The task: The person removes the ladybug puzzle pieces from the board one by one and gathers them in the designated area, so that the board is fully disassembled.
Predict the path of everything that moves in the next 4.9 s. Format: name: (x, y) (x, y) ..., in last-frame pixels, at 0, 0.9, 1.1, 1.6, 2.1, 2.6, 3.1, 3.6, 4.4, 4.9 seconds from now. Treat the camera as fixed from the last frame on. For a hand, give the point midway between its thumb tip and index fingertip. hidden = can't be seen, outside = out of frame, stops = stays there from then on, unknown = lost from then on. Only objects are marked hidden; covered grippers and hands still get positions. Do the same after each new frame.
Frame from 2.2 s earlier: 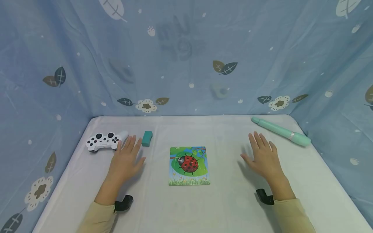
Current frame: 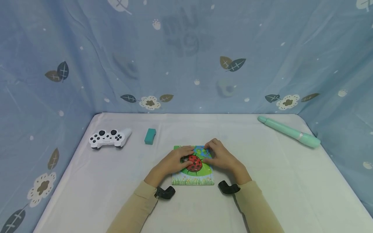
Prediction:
blue and green corner puzzle piece: (205, 152) (204, 152) (204, 152) (203, 153) (203, 152) (216, 148) (250, 144) (262, 144) stops
right hand: (204, 156) (205, 155) (205, 155) (206, 154) (206, 152) (220, 147) (255, 144) (266, 143) (267, 140) (235, 145)

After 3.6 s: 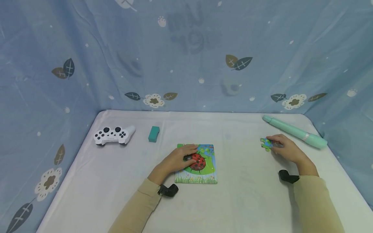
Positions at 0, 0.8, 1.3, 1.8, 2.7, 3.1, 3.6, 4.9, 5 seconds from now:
right hand: (271, 143) (271, 141) (239, 144) (210, 148) (202, 153) (202, 155) (202, 155) (200, 151) (200, 151)

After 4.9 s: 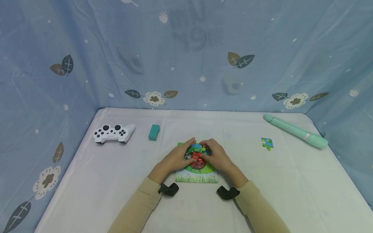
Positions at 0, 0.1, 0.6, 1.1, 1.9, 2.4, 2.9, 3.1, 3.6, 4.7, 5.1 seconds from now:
blue, green and red edge puzzle piece: (198, 149) (198, 149) (204, 148) (226, 142) (250, 141) stops
left hand: (197, 150) (197, 150) (198, 153) (198, 153) (198, 153) (198, 153) (198, 153) (198, 153) (197, 151) (184, 152) (184, 152)
right hand: (201, 150) (201, 150) (211, 148) (231, 143) (256, 142) (255, 141) (255, 139) (251, 138) (224, 144) (190, 156) (190, 157)

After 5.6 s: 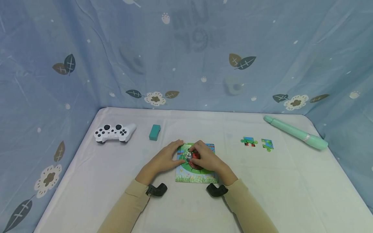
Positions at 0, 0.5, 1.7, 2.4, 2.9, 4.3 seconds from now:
green corner puzzle piece with ladybug head: (185, 150) (186, 149) (189, 147) (202, 143) (226, 140) (229, 139)
right hand: (190, 157) (191, 151) (193, 147) (207, 143) (231, 141) (222, 145)

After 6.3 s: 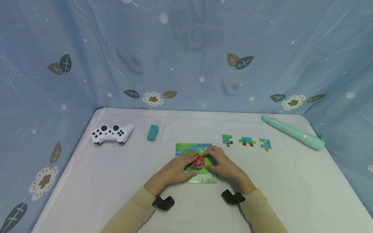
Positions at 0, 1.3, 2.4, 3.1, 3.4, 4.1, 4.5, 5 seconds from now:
red and lime green edge puzzle piece: (206, 161) (206, 160) (245, 155) (267, 157) stops
right hand: (205, 163) (207, 163) (249, 157) (271, 159) (273, 159) (273, 159) (275, 155) (255, 155)

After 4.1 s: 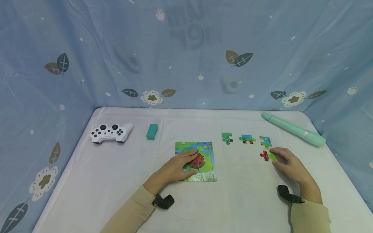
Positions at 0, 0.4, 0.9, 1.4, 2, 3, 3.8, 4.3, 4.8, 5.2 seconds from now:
left hand: (198, 164) (198, 165) (198, 164) (197, 164) (197, 162) (193, 159) (193, 160) (193, 159) stops
right hand: (273, 156) (275, 153) (255, 153) (222, 157) (195, 159) (195, 160) (197, 159) stops

